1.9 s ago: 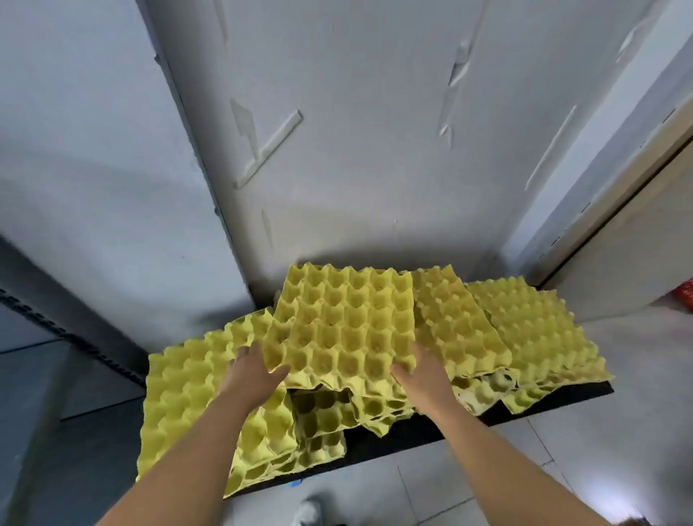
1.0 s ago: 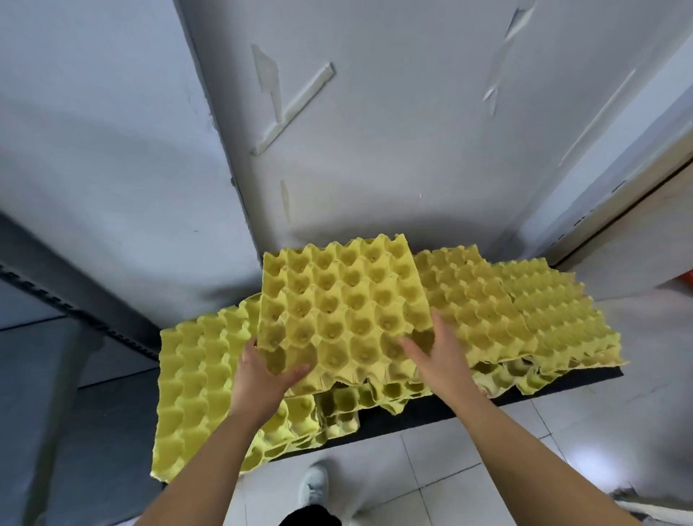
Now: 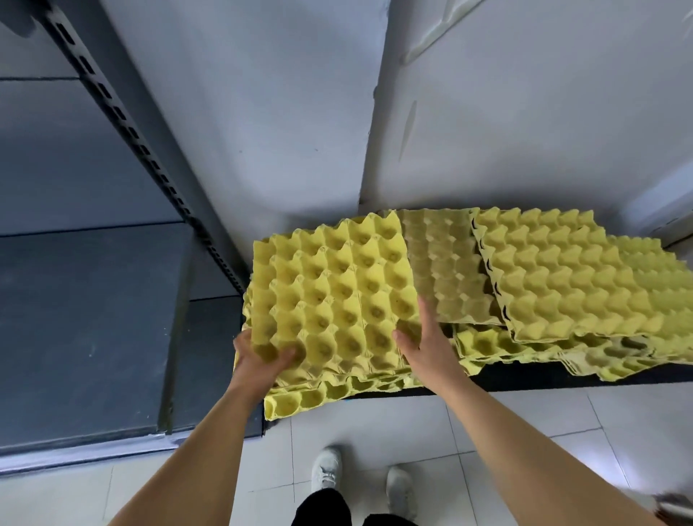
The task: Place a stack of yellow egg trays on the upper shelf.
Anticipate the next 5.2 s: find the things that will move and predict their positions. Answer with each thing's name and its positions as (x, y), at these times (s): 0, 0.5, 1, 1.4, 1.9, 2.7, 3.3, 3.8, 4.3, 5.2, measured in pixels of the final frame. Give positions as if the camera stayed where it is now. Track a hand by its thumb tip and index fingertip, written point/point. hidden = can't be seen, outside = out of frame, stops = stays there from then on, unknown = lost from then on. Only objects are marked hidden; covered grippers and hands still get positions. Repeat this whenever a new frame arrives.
yellow egg tray stack: (334, 297) (335, 297) (376, 286) hidden hidden hidden hidden hidden hidden hidden
left hand: (299, 348)/(255, 330) (289, 336)/(259, 332) (339, 391)/(257, 373) unknown
right hand: (392, 330)/(419, 291) (401, 317)/(424, 287) (554, 323)/(552, 259) unknown

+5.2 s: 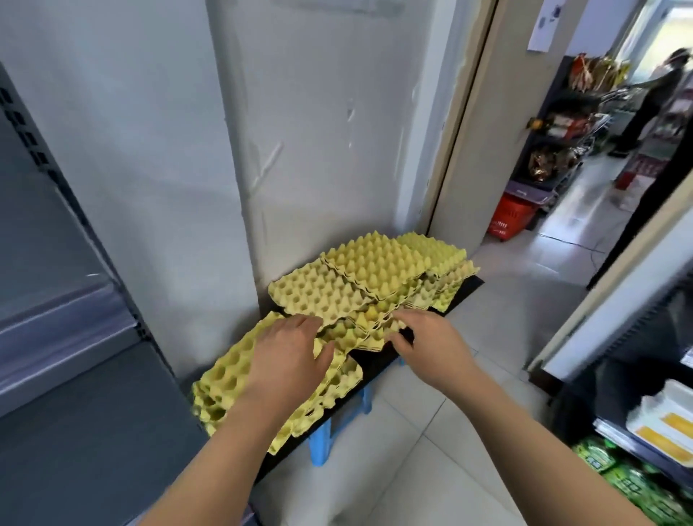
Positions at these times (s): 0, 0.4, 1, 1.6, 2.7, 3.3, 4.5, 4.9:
yellow egg tray stack: (376, 264) (376, 264) (376, 264) (374, 256) (365, 191) (192, 194) hidden hidden
left hand: (332, 338)/(322, 321) (373, 272)/(364, 263) (383, 269)/(365, 262) (386, 282)/(347, 272) (411, 213)/(353, 210) (361, 273)/(65, 283) unknown
right hand: (390, 328)/(390, 307) (422, 267)/(421, 255) (421, 249)/(420, 243) (404, 264)/(405, 249) (398, 192)/(380, 182) (296, 191)/(253, 160) unknown

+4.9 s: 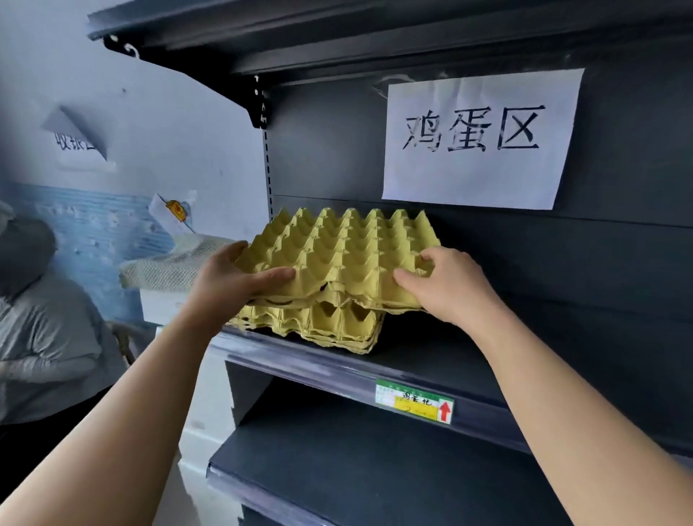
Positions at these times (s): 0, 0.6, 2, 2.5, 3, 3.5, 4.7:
yellow egg tray stack: (341, 258) (332, 270) hidden hidden hidden hidden hidden
left hand: (296, 274)/(250, 241) (284, 276)/(251, 252) outside outside outside outside outside
right hand: (394, 269)/(418, 256) (377, 283)/(408, 260) unknown

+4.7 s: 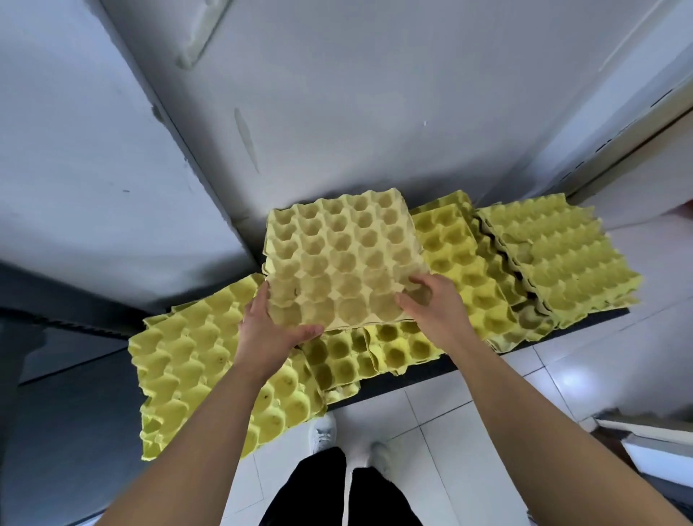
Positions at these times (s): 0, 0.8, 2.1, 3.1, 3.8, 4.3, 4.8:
pale yellow egg tray stack: (342, 260) (208, 361) hidden hidden hidden hidden hidden
left hand: (323, 328)/(269, 278) outside unknown
right hand: (394, 293)/(407, 277) outside/(447, 426) unknown

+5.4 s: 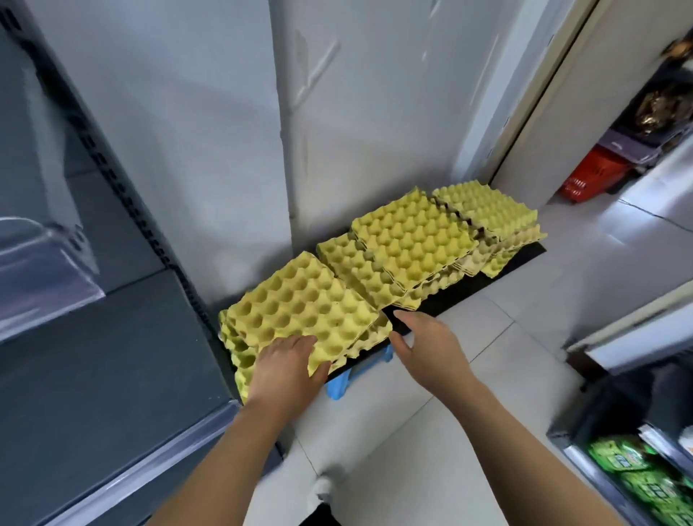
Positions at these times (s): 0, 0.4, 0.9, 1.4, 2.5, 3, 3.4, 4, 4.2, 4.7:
yellow egg tray stack: (301, 311) (301, 311) (302, 314) (300, 313) (396, 177) hidden hidden hidden hidden hidden
left hand: (328, 353)/(315, 328) (325, 334)/(306, 318) (317, 354)/(269, 353) (314, 353)/(268, 349) (465, 286)/(325, 235) unknown
right hand: (392, 331)/(394, 322) (376, 301)/(378, 283) (352, 317)/(352, 288) (349, 319)/(346, 284) (508, 210)/(493, 144) (465, 96)/outside unknown

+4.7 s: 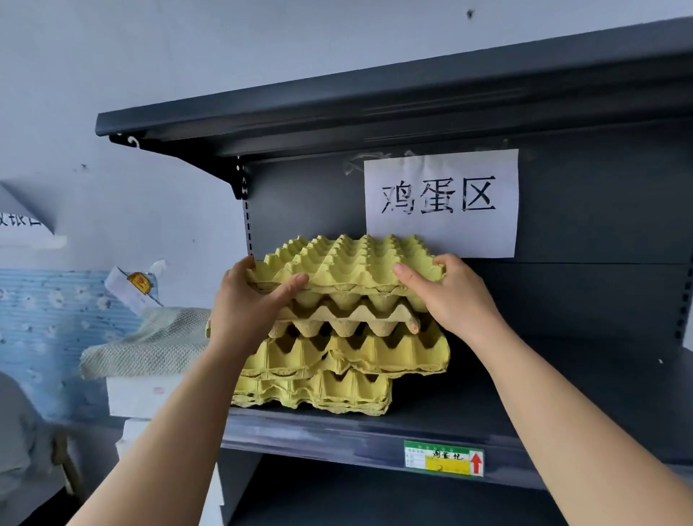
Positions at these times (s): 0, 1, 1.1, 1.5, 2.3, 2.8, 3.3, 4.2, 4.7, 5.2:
left hand: (308, 275)/(257, 257) (505, 423)/(483, 382) (593, 485)/(569, 433) outside outside outside outside outside outside outside
right hand: (396, 263)/(431, 257) (596, 413)/(604, 376) outside outside outside outside outside outside outside outside

